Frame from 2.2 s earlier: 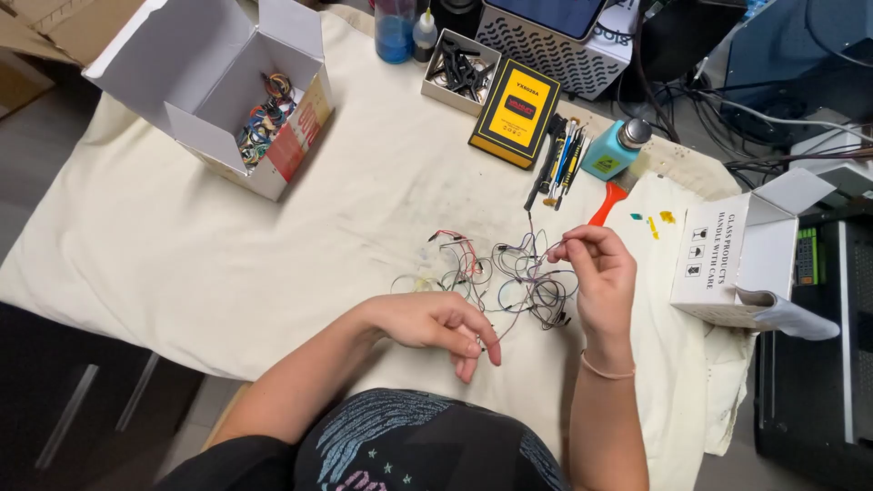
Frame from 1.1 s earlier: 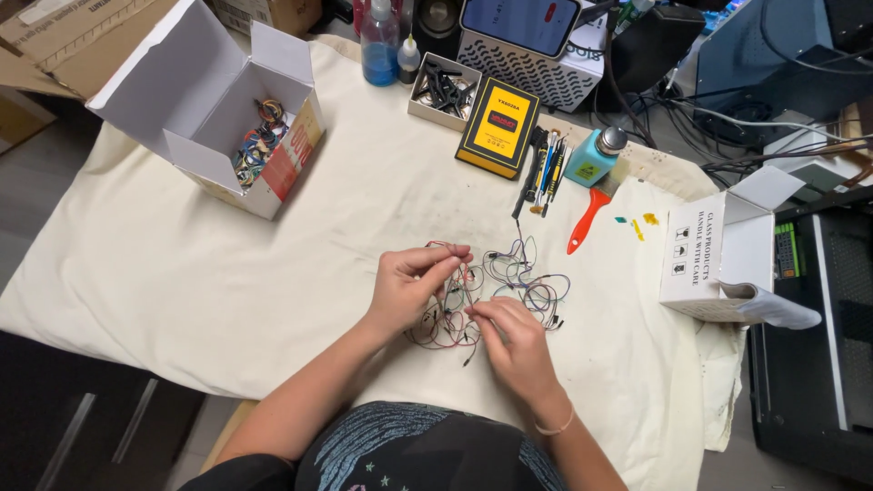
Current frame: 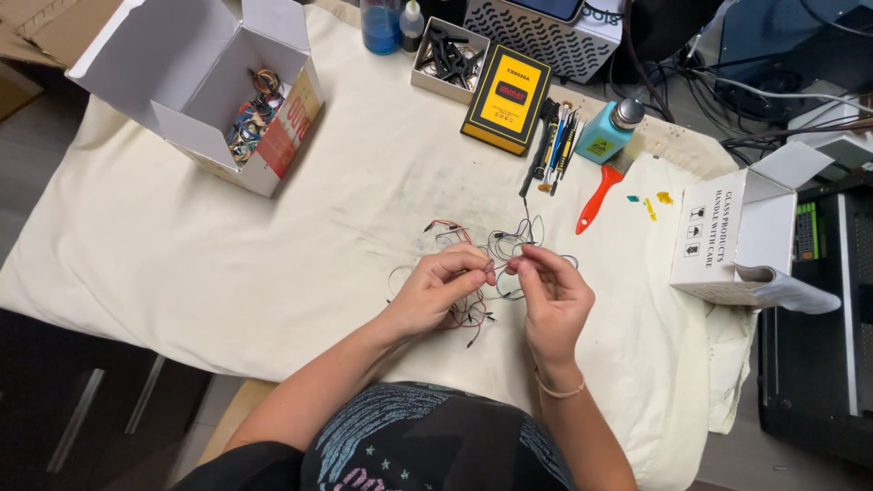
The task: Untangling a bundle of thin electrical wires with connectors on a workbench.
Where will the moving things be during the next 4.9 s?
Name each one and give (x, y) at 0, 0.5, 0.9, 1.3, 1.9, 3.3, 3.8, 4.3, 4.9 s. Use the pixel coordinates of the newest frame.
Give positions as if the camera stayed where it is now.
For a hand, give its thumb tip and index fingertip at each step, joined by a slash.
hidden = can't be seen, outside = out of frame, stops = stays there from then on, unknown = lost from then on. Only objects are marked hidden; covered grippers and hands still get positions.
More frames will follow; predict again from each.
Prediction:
pink and purple jumper wire: (499, 269) (488, 283) (492, 274) (498, 273) (494, 270) (489, 258) (487, 266) (487, 267) (254, 91)
left hand: (488, 276)/(498, 277) (486, 292)/(496, 286) (483, 273)/(491, 266) (491, 273)/(496, 269) (479, 268)/(483, 263) (480, 261)/(486, 256) (481, 261)/(486, 258) (475, 265)/(480, 261) (248, 88)/(252, 87)
right hand: (522, 263)/(525, 246) (493, 281)/(487, 272) (502, 273)/(495, 268) (508, 273)/(512, 259) (504, 277)/(507, 267) (491, 269)/(496, 248) (487, 276)/(486, 268) (513, 264)/(535, 244) (565, 247)/(559, 241)

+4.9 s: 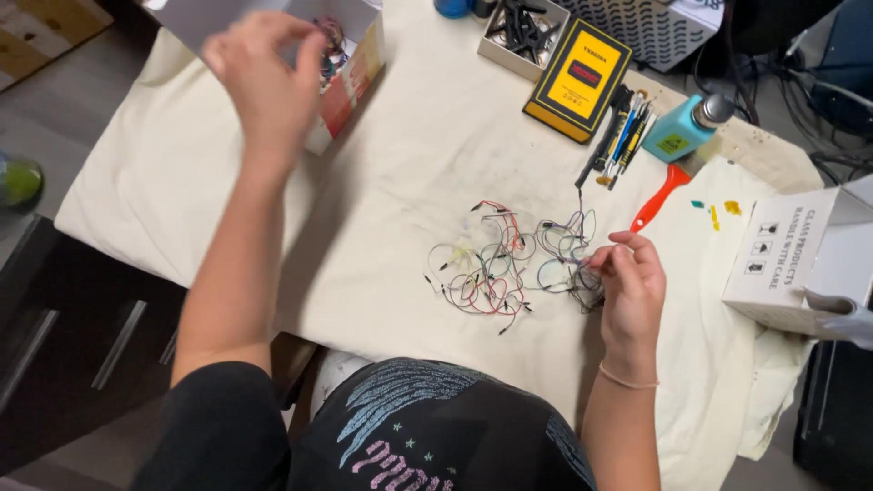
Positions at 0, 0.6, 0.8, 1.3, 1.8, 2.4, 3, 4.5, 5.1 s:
black and white jumper wire: (584, 284) (591, 282) (601, 271) (594, 239) (547, 228) (564, 255) (566, 233) (531, 173) (503, 139)
red and green jumper wire: (502, 239) (502, 239) (502, 239) (502, 239) (502, 239) (502, 239) (502, 239) (502, 239) (544, 273)
purple and blue jumper wire: (566, 237) (566, 237) (566, 237) (583, 248) (581, 252) (574, 248) (569, 254) (567, 239) (570, 235)
left hand: (317, 35)/(320, 34) (375, 49)/(374, 23) (530, 220)/(538, 179) (554, 208)/(542, 235) (513, 176)/(532, 177) (529, 225)/(527, 231) (517, 200)/(509, 206) (514, 140)/(484, 144) (464, 95)/(439, 112)
right hand: (619, 247)/(613, 240) (598, 273)/(596, 263) (614, 266)/(619, 260) (639, 265)/(625, 296) (564, 289)/(554, 299) (612, 304)/(603, 311) (624, 270)/(620, 259) (564, 263)/(579, 219) (610, 258)/(592, 263)

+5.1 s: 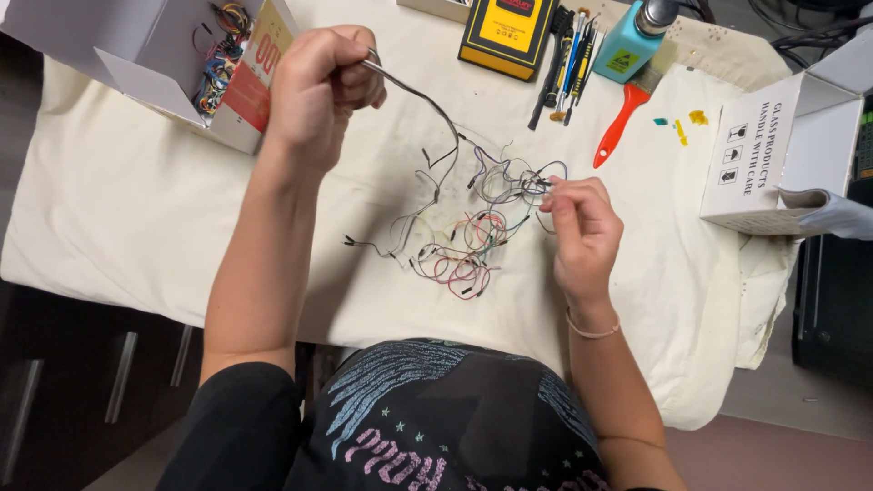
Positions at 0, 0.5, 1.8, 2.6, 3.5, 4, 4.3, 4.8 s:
black and white jumper wire: (416, 93) (418, 93) (486, 230) (506, 197) (382, 122) (497, 187) (517, 213) (530, 210)
red and green jumper wire: (487, 228) (528, 246) (529, 239) (521, 248) (624, 240) (624, 252) stops
purple and blue jumper wire: (511, 181) (516, 188) (548, 211) stops
red, black and yellow jumper wires: (457, 266) (476, 268) (492, 276) stops
left hand: (360, 54)/(339, 79) (372, 52)/(360, 74) (483, 203)/(454, 227) (519, 207)/(504, 225) (371, 93)/(352, 123) (491, 164)/(480, 200) (505, 201)/(526, 219) (513, 226)/(479, 179)
right hand: (562, 196)/(545, 206) (550, 216)/(565, 186) (553, 205)/(535, 213) (560, 204)/(545, 213) (699, 199)/(688, 204) (506, 194)/(497, 157) (538, 222)/(528, 209) (548, 210)/(537, 212)

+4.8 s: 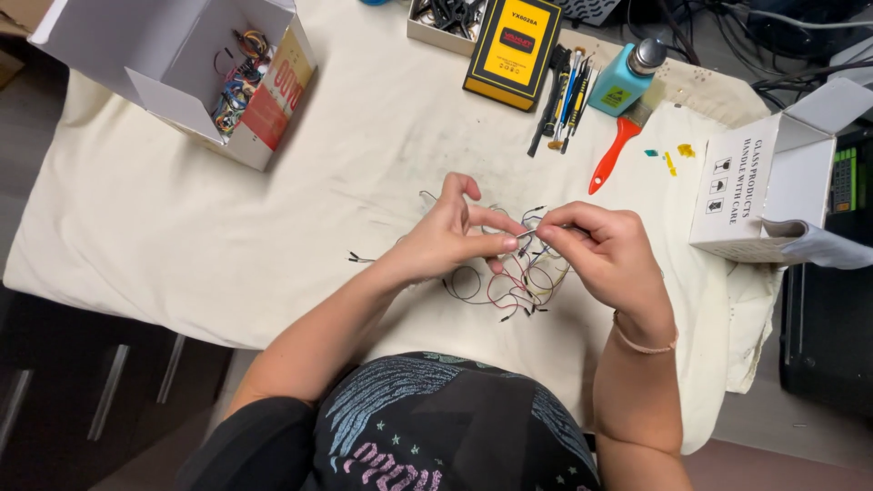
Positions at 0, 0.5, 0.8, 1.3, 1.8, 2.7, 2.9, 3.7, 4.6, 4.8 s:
black and white jumper wire: (529, 230) (523, 229) (493, 237) (527, 267) (480, 175) (502, 175) (513, 209) (504, 236) (506, 241) (509, 232)
left hand: (512, 245)/(481, 200) (478, 255)/(485, 280) (451, 188)/(477, 206) (475, 257)/(453, 271) (481, 192)/(494, 183) (510, 184)/(523, 170) (518, 217)/(499, 232) (503, 229)/(508, 258) (504, 245)/(510, 225) (502, 229)/(508, 219)
right hand: (546, 231)/(536, 233) (577, 207)/(575, 211) (513, 264)/(501, 270) (591, 278)/(593, 275) (511, 251)/(499, 253) (503, 227)/(495, 232) (527, 232)/(529, 234) (500, 240)/(511, 230) (508, 229)/(516, 224) (522, 211)/(529, 210)

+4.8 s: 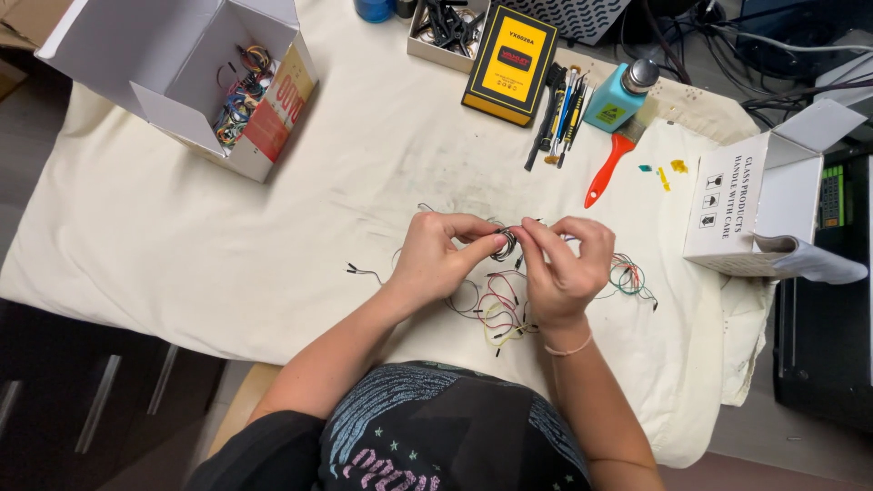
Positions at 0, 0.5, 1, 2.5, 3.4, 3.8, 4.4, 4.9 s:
black and white jumper wire: (506, 243) (507, 232) (509, 225) (507, 224) (521, 232) (524, 234) (537, 249) (519, 240)
left hand: (500, 240)/(505, 230) (504, 234)/(512, 224) (504, 228)/(508, 220) (502, 214)/(513, 205) (515, 224)/(529, 226) (514, 235)/(520, 236) (507, 248)/(510, 234) (516, 243)/(524, 226)
right hand: (519, 222)/(527, 222) (509, 233)/(507, 214) (513, 227)/(513, 218) (508, 233)/(501, 216) (535, 241)/(561, 217) (533, 229)/(548, 220) (543, 236)/(547, 241) (527, 233)/(533, 231)

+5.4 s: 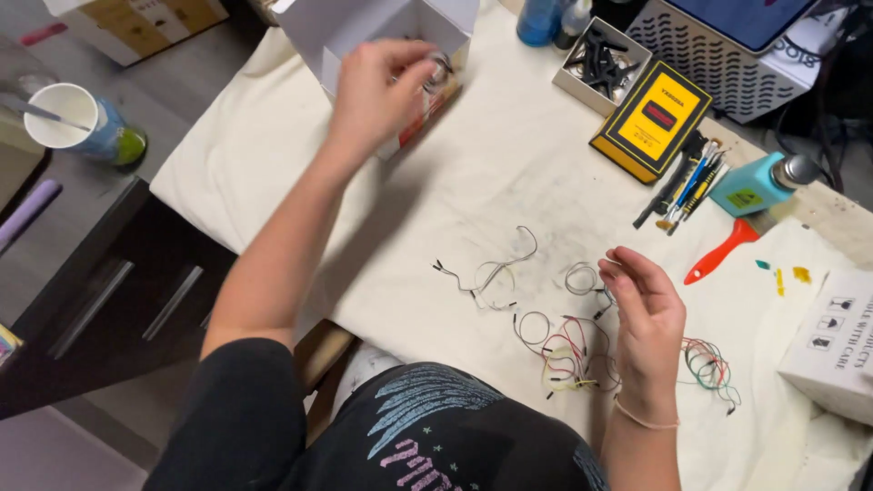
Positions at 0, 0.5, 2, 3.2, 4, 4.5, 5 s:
grey and white jumper wire: (491, 273) (493, 255) (585, 258) (600, 243) (603, 264) (610, 270) (614, 272)
right hand: (618, 274)/(620, 252) (521, 232)/(519, 228) (559, 301)/(544, 295) (590, 273)/(589, 264) (578, 270)/(583, 255) (587, 270)/(585, 265) (603, 261)/(609, 246)

